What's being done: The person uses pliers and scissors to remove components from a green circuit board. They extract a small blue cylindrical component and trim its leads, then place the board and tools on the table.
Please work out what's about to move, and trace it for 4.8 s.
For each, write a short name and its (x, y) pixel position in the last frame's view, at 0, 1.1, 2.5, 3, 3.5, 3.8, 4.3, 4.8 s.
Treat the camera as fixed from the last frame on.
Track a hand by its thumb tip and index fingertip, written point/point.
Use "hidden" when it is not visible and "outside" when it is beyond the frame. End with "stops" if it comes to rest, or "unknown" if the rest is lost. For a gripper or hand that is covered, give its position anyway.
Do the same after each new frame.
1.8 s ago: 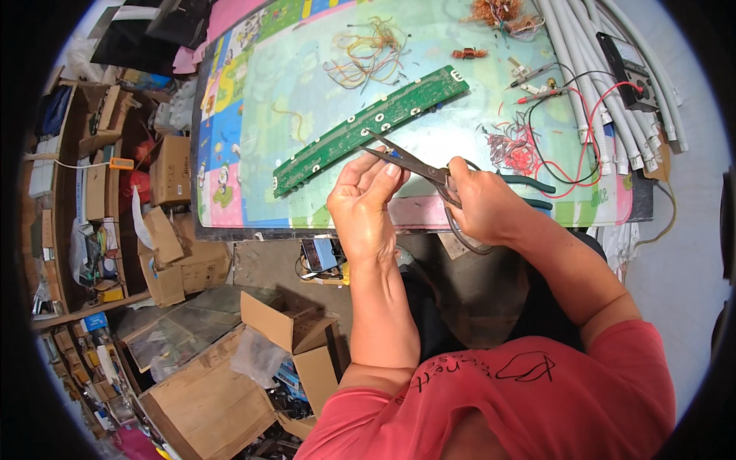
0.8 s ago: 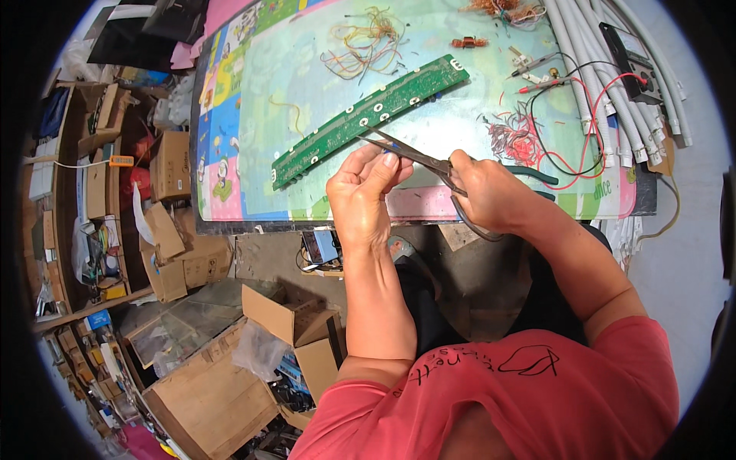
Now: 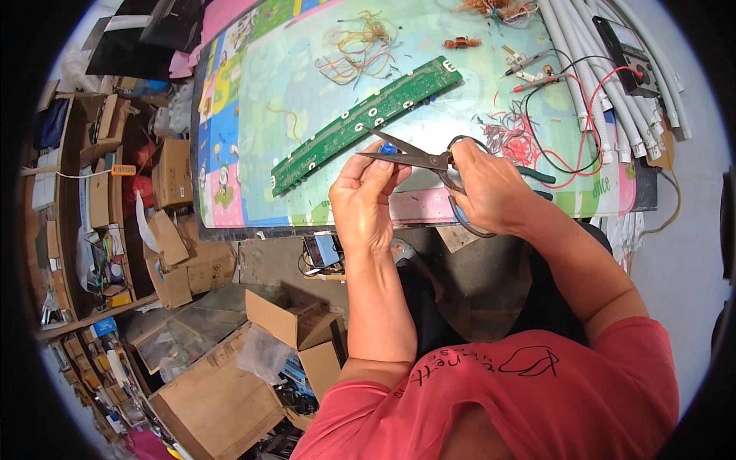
large dark metal scissors: (436, 162) (437, 183) (438, 166) (435, 184) (435, 169) (439, 178) (438, 191) (440, 188)
small blue and metal component: (388, 149) (390, 160) (392, 152) (396, 162) (389, 159) (400, 162) (404, 170) (399, 161)
left hand: (386, 159)/(381, 144) (389, 167)/(384, 157) (391, 162)/(384, 142) (393, 169)/(387, 153) (390, 165)/(384, 151) (399, 167)/(393, 152) (400, 174)/(399, 160) (393, 167)/(395, 148)
right hand: (452, 190)/(464, 162) (449, 211)/(462, 191) (450, 192)/(462, 158) (445, 215)/(461, 192) (440, 202)/(458, 176) (439, 213)/(462, 180) (446, 220)/(463, 201) (440, 211)/(454, 201)

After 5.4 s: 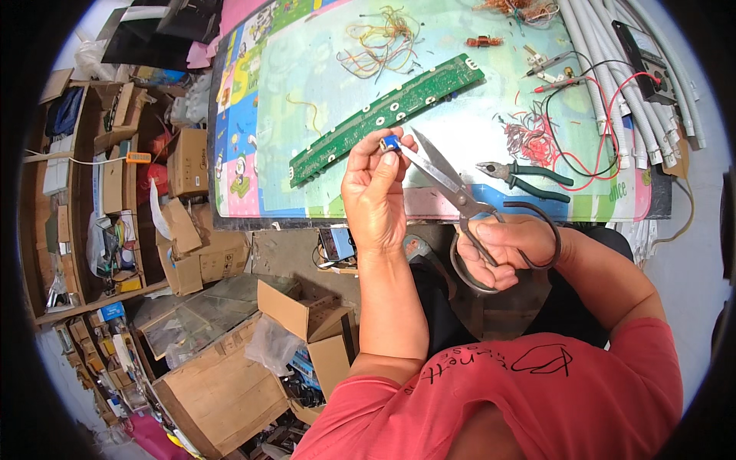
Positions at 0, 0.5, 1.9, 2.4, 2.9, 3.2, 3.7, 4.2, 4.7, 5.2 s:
large dark metal scissors: (463, 201) (462, 204) (476, 181) (467, 172) (469, 177) (470, 178) (472, 172) (473, 176) (471, 181) (473, 170)
small blue and metal component: (390, 143) (389, 141) (398, 138) (424, 142) (423, 143) (422, 144) (423, 145) (424, 148) (419, 151) (428, 152)
left hand: (394, 155)/(385, 132) (396, 149)/(382, 131) (400, 143)/(394, 133) (431, 154)/(414, 148) (429, 155)/(414, 151) (428, 155)/(415, 150) stops
right hand: (477, 226)/(477, 258) (477, 228)/(478, 263) (480, 213)/(489, 225) (474, 204)/(491, 180) (479, 207)/(496, 189) (479, 206)/(496, 191) (483, 202)/(498, 183) (484, 204)/(499, 189) (483, 209)/(495, 192) (487, 198)/(501, 177)

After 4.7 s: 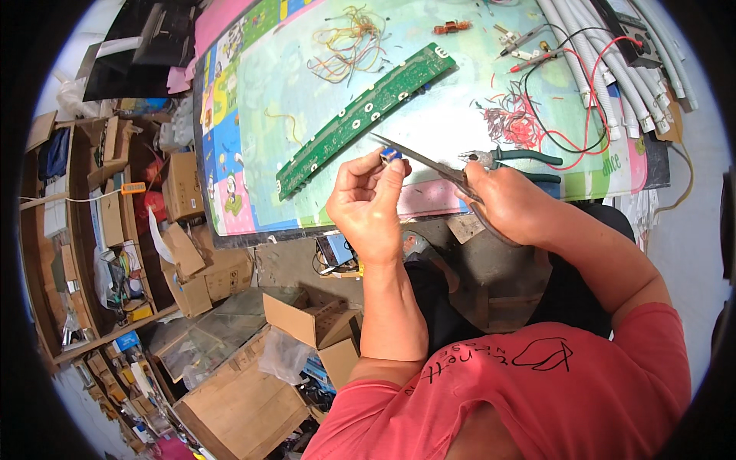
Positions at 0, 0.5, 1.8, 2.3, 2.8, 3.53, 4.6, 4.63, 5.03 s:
small blue and metal component: (389, 154) (398, 154) (398, 157) (396, 165) (395, 165) (400, 167) (393, 163) stops
left hand: (396, 161)/(385, 155) (401, 160)/(390, 154) (400, 161)/(392, 157) (395, 167)/(388, 162) (391, 168)/(388, 157) (392, 173)/(387, 162) (391, 171)/(392, 159) (391, 170)/(392, 159) (386, 176)/(393, 156)
right hand: (465, 203)/(476, 183) (469, 191)/(480, 168) (462, 201)/(478, 188) (469, 200)/(482, 182) (466, 203)/(481, 198) (472, 193)/(485, 176) (464, 212)/(474, 214) (463, 211)/(476, 216) (469, 210)/(496, 240)

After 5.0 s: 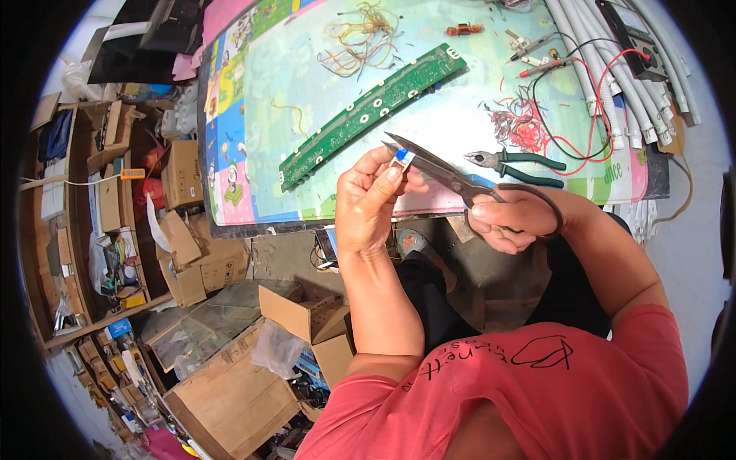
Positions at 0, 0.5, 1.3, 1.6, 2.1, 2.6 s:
large dark metal scissors: (458, 184) (460, 181) (482, 123) (519, 96) (514, 102) (514, 102)
small blue and metal component: (403, 158) (405, 153) (388, 136) (410, 135) (430, 126) (445, 135)
left hand: (396, 170)/(403, 150) (396, 167)/(402, 155) (395, 139)/(400, 132) (412, 137)/(416, 127) (432, 136)/(426, 126) (440, 145)/(442, 130)
right hand: (477, 208)/(501, 238) (479, 205)/(500, 234) (487, 150)/(506, 144) (534, 117)/(550, 105) (447, 131)/(448, 108) (452, 125)/(450, 129)

